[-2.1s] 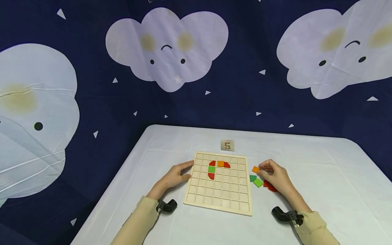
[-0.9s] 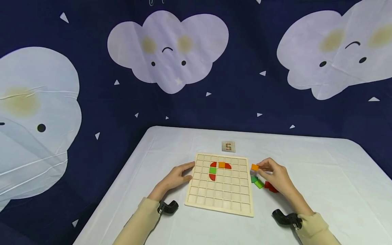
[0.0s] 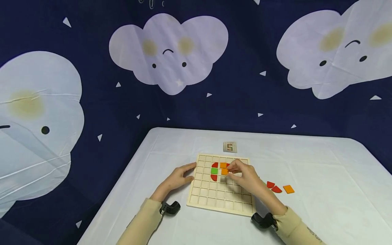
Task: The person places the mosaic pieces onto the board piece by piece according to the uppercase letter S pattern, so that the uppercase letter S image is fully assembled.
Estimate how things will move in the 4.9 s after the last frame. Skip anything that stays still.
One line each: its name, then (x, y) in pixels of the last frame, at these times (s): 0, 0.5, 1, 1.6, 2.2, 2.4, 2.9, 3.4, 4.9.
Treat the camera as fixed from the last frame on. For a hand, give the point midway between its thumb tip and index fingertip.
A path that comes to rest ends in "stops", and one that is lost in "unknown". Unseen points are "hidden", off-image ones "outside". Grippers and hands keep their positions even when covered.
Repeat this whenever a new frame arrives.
orange square tile: (225, 171) (220, 175) (221, 178) stops
right hand: (228, 173) (223, 176) (224, 180) (224, 179) (225, 176) (231, 169) (253, 157) (260, 159) (257, 177)

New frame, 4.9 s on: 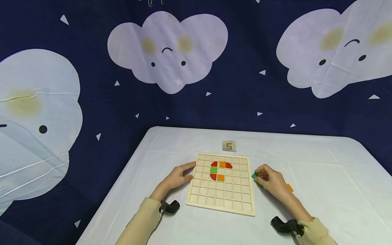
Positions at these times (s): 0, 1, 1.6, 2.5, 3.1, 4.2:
dark green quarter-circle tile: (255, 176) (251, 171) (244, 167) (245, 168) (244, 169) (236, 162)
right hand: (256, 176) (258, 169) (254, 167) (243, 167) (243, 168) (236, 163)

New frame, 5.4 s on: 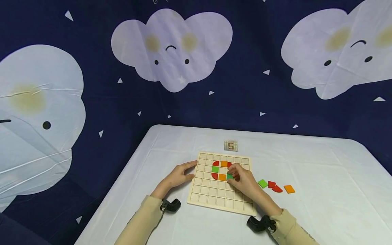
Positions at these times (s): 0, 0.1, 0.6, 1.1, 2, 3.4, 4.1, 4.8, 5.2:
right hand: (228, 176) (228, 176) (229, 176) (230, 173) (226, 155) (223, 162) (223, 163) (241, 151) (269, 158)

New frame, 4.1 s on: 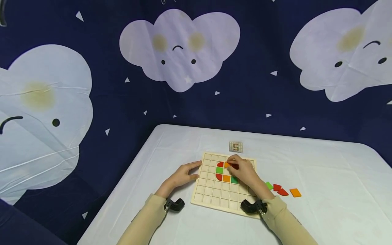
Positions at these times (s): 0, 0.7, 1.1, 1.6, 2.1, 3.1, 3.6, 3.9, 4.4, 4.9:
light green square tile: (269, 186) (269, 186) (269, 186) (269, 186) (269, 186) (268, 186) (268, 176) (257, 176) (239, 179) (235, 183)
right hand: (228, 164) (246, 152) (275, 160) (290, 175) (292, 181) (270, 185) (272, 176) (261, 175) (243, 178) (237, 183)

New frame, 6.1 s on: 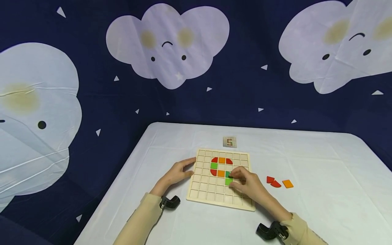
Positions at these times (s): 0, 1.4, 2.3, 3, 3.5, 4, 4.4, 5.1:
red quarter-circle tile: (270, 180) (270, 180) (270, 180) (269, 180) (262, 176) (242, 178) (231, 182) (229, 190)
right hand: (231, 179) (280, 172) (270, 180) (271, 180) (265, 176) (243, 179) (231, 182) (227, 190)

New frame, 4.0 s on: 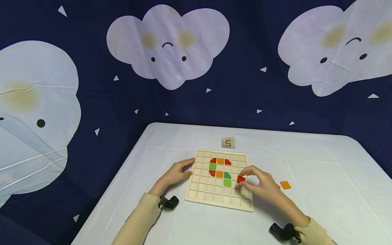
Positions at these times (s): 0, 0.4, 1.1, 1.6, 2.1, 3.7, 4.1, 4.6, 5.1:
red quarter-circle tile: (241, 179) (230, 182) (227, 190) stops
right hand: (242, 179) (230, 183) (226, 191) (226, 191) (228, 185) (287, 174) (288, 178) (288, 181) (286, 183)

